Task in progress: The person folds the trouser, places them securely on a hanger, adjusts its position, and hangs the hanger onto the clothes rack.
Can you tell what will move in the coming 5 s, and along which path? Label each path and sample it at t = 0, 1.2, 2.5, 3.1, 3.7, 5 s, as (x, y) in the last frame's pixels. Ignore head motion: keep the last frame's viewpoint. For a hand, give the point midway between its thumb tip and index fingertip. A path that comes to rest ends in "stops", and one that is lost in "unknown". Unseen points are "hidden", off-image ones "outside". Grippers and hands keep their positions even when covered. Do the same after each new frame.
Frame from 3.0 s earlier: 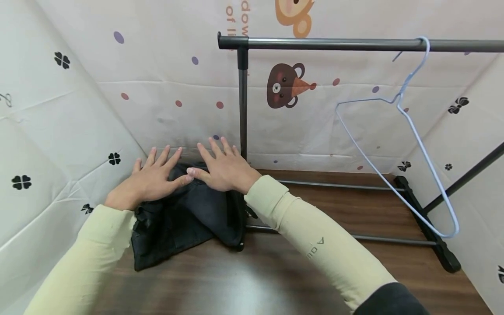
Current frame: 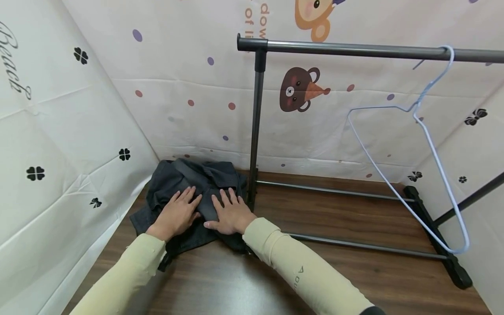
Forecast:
dark gray trousers: (193, 207) (193, 209) (206, 209) (209, 209) (211, 217) (233, 218)
left hand: (200, 207) (185, 191) (185, 171) (184, 167) unknown

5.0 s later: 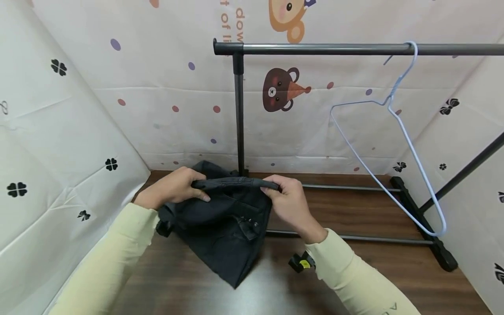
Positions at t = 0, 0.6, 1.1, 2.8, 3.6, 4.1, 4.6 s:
dark gray trousers: (220, 219) (233, 219) (240, 229) (271, 243) (266, 244) stops
left hand: (204, 199) (190, 195) (174, 182) (132, 183) (105, 187) (120, 191) (133, 192)
right hand: (260, 188) (298, 186) (333, 195) (433, 209) unknown

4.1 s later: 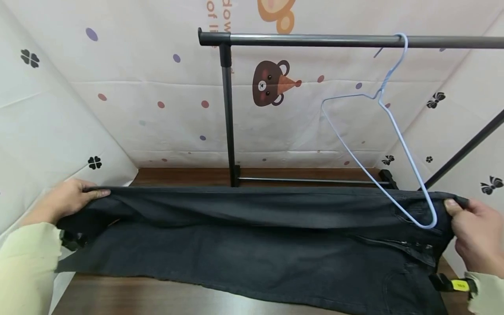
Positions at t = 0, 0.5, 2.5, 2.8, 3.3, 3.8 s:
left hand: (104, 191) (118, 192) (173, 208) (175, 201) (189, 212) (219, 285)
right hand: (453, 204) (391, 195) (321, 224) (305, 217) (302, 220) (309, 314)

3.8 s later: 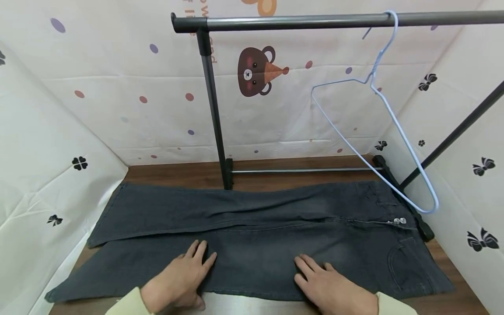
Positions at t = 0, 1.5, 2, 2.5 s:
dark gray trousers: (254, 241) (265, 232) (264, 228) (251, 226)
left hand: (213, 283) (78, 229) (48, 215) (23, 217)
right hand: (305, 307) (489, 219) unknown

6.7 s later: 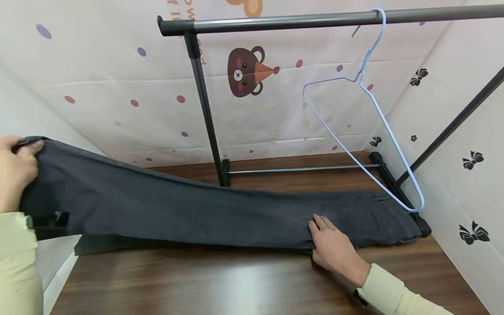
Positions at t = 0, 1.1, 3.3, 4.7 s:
dark gray trousers: (228, 215) (240, 222) (245, 222) (241, 221)
left hand: (22, 142) (64, 165) (153, 197) (153, 192)
right hand: (316, 237) (316, 243) (307, 240) (295, 196)

